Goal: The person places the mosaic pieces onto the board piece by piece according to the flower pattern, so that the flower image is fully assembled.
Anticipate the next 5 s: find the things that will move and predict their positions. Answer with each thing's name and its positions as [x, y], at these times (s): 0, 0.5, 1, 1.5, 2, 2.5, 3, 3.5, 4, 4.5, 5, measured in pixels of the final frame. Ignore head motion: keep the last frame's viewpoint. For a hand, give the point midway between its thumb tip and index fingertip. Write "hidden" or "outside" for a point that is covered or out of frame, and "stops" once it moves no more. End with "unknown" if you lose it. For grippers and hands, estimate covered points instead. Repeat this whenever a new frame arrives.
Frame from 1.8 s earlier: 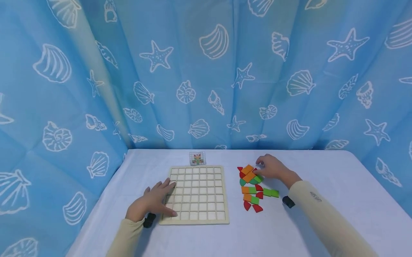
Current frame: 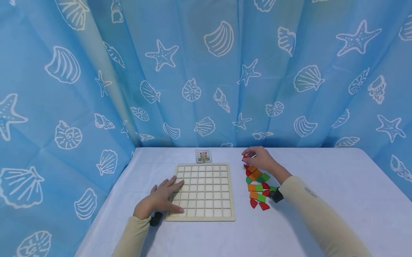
red quarter-circle tile: [245, 158] [229, 159] [227, 164] [224, 164] [220, 162] [212, 169] [208, 173] stops
right hand: [245, 156] [230, 160] [226, 161] [224, 161] [220, 162] [215, 164] [211, 169] [212, 171] [212, 172] [212, 171] [220, 162]

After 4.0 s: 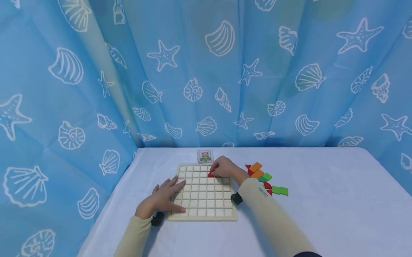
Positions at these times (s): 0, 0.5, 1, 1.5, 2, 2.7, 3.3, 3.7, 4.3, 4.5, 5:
red triangle tile: [248, 166] [248, 166] [248, 166] [248, 166] [248, 166] [247, 165] [245, 163] [238, 157] [220, 160] [215, 162] [207, 168]
right hand: [214, 172] [214, 171] [222, 162] [245, 154] [248, 161] [248, 164] [246, 163] [238, 157] [222, 161] [217, 163] [209, 168]

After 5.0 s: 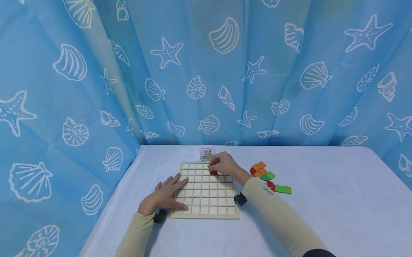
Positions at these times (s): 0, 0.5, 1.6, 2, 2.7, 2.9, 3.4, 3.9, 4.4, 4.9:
right hand: [212, 166] [209, 168] [208, 170] [208, 170] [209, 168] [210, 166] [229, 157] [249, 160] [252, 167] [253, 170]

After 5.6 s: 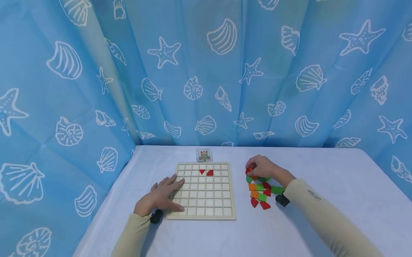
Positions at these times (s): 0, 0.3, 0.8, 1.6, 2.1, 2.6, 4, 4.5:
red quarter-circle tile: [248, 171] [247, 170] [244, 168] [241, 166] [239, 159] [232, 159] [201, 165] [196, 171]
right hand: [248, 170] [247, 170] [244, 166] [243, 164] [239, 157] [231, 158] [205, 162] [199, 167]

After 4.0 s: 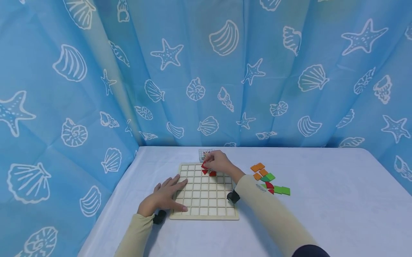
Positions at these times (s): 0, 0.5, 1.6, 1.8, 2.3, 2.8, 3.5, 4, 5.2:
red quarter-circle tile: [204, 165] [199, 171] stops
right hand: [207, 162] [202, 167] [200, 170] [203, 167] [214, 164] [229, 160] [249, 159] [261, 158] [260, 163]

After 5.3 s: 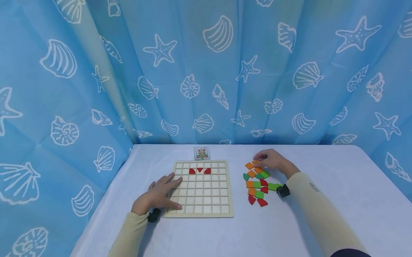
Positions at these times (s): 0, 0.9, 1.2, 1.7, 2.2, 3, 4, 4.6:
orange square tile: [256, 163] [259, 153] [258, 150] [242, 149] [229, 152] [210, 161] [191, 173] [191, 177]
right hand: [255, 161] [258, 152] [256, 149] [241, 148] [229, 150] [210, 158] [195, 171] [196, 174]

